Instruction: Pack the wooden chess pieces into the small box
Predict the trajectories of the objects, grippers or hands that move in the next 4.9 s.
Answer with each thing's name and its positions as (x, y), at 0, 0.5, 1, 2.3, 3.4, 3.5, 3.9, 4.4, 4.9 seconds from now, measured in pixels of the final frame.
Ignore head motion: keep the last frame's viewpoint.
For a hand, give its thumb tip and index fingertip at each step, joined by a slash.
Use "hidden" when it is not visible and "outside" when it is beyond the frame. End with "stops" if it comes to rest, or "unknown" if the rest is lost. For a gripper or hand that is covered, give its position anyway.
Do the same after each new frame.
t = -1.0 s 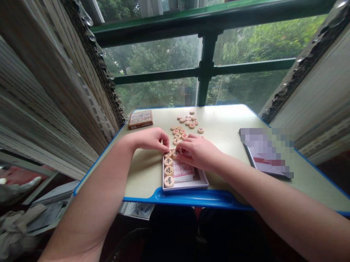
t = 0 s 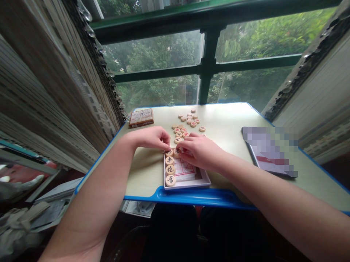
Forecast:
right hand: (180, 154)/(178, 151) (179, 154)/(179, 151) (180, 154)/(178, 150) (177, 166)/(178, 167) (172, 171)/(169, 170) (173, 171)/(169, 171) (174, 170)/(172, 170) (179, 178)/(172, 179) (172, 181)/(168, 181)

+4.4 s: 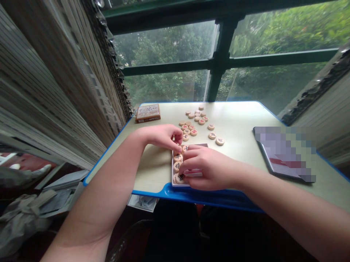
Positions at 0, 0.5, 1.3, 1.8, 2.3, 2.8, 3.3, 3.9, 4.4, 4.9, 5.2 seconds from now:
wooden chess piece, black character: hidden hidden hidden (182, 139) hidden hidden hidden (175, 143) stops
wooden chess piece marked 士: (186, 138) (186, 138) (186, 138) (186, 138) (186, 138) (186, 138) (186, 138) (196, 134) (196, 134) (194, 131) (197, 131)
left hand: (182, 153)/(179, 147) (181, 152)/(178, 146) (181, 142)/(181, 142) (179, 137)/(183, 139) (182, 138)/(183, 138) (183, 139)/(183, 138) (183, 141)/(183, 139) (192, 138)/(191, 134) (191, 141)/(192, 137) (190, 140)/(191, 134) (191, 140)/(191, 133)
right hand: (188, 177)/(180, 177) (181, 179)/(177, 179) (190, 147)/(186, 148) (195, 137)/(193, 139) (187, 153)/(186, 150) (186, 152)/(186, 148) (189, 140)/(191, 142) (193, 138)/(190, 134) (195, 135)/(191, 134) (199, 136)/(195, 127) (195, 135)/(196, 131)

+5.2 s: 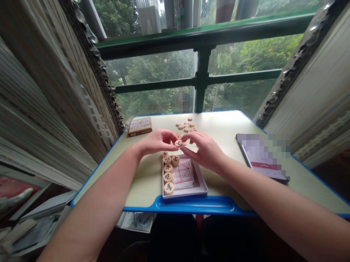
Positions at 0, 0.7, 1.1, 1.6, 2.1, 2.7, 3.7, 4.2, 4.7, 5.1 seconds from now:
wooden chess piece marked 士: (179, 143) (180, 145) (183, 168) (179, 172) (178, 168) stops
left hand: (179, 150)/(180, 144) (179, 151)/(179, 144) (174, 139)/(173, 138) (168, 137)/(165, 140) (169, 136)/(165, 140) (169, 136)/(165, 141) stops
right hand: (182, 146)/(182, 142) (182, 148)/(181, 143) (185, 171)/(181, 168) (183, 173)/(184, 173) (182, 171)/(182, 172) (184, 167)/(181, 168) (178, 171)/(175, 173) (178, 171)/(178, 171) (178, 172)/(178, 173) (179, 173)/(178, 175)

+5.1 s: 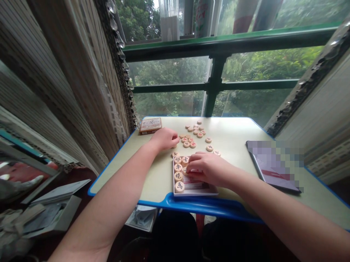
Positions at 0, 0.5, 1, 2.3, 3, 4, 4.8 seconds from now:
wooden chess piece marked 车: (209, 148) (209, 148) (209, 148) (209, 148) (209, 148) (209, 148) (197, 167)
left hand: (179, 138)/(174, 143) (179, 139)/(174, 143) (180, 139)/(174, 143) (180, 139)/(174, 143) (184, 140)/(182, 138) (178, 127)/(179, 137) (179, 130)/(177, 138)
right hand: (189, 173)/(188, 175) (191, 172)/(188, 176) (189, 172)/(188, 175) (187, 161)/(185, 161) (209, 140)/(207, 144) (207, 148)/(205, 145) (198, 170)/(192, 169)

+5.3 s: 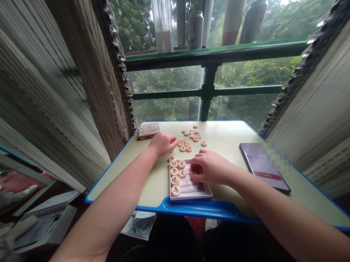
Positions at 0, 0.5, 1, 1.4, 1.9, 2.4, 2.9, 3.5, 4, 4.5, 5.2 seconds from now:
wooden chess piece marked 车: (195, 170) (191, 173) (183, 173) stops
round wooden chess piece: (204, 144) (204, 144) (204, 144) (204, 144) (204, 144) (204, 144) (204, 144) (201, 145) (203, 146) (193, 166) (189, 180)
right hand: (192, 175)/(195, 172) (193, 174)/(193, 172) (187, 177)/(186, 175) (186, 175)/(182, 174) (188, 173)/(185, 173) (186, 172)/(187, 171) (204, 149)/(205, 143) (201, 146)/(200, 146) (202, 146)/(203, 145) (194, 169)/(192, 168) (195, 182)/(196, 181)

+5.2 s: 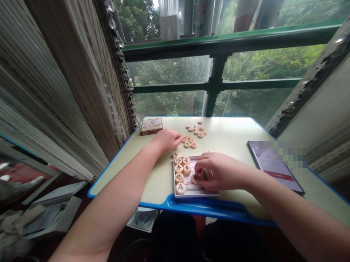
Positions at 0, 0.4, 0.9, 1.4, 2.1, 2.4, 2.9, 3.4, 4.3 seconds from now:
round wooden chess piece: (195, 179) (194, 180) (188, 179) stops
right hand: (201, 181)/(202, 180) (199, 181)/(199, 183) (197, 181)/(195, 185) (194, 180)/(194, 184) (194, 180)/(190, 184) (195, 181)/(191, 185) (194, 181)/(190, 184) (197, 163)/(196, 165) (209, 158)/(205, 156)

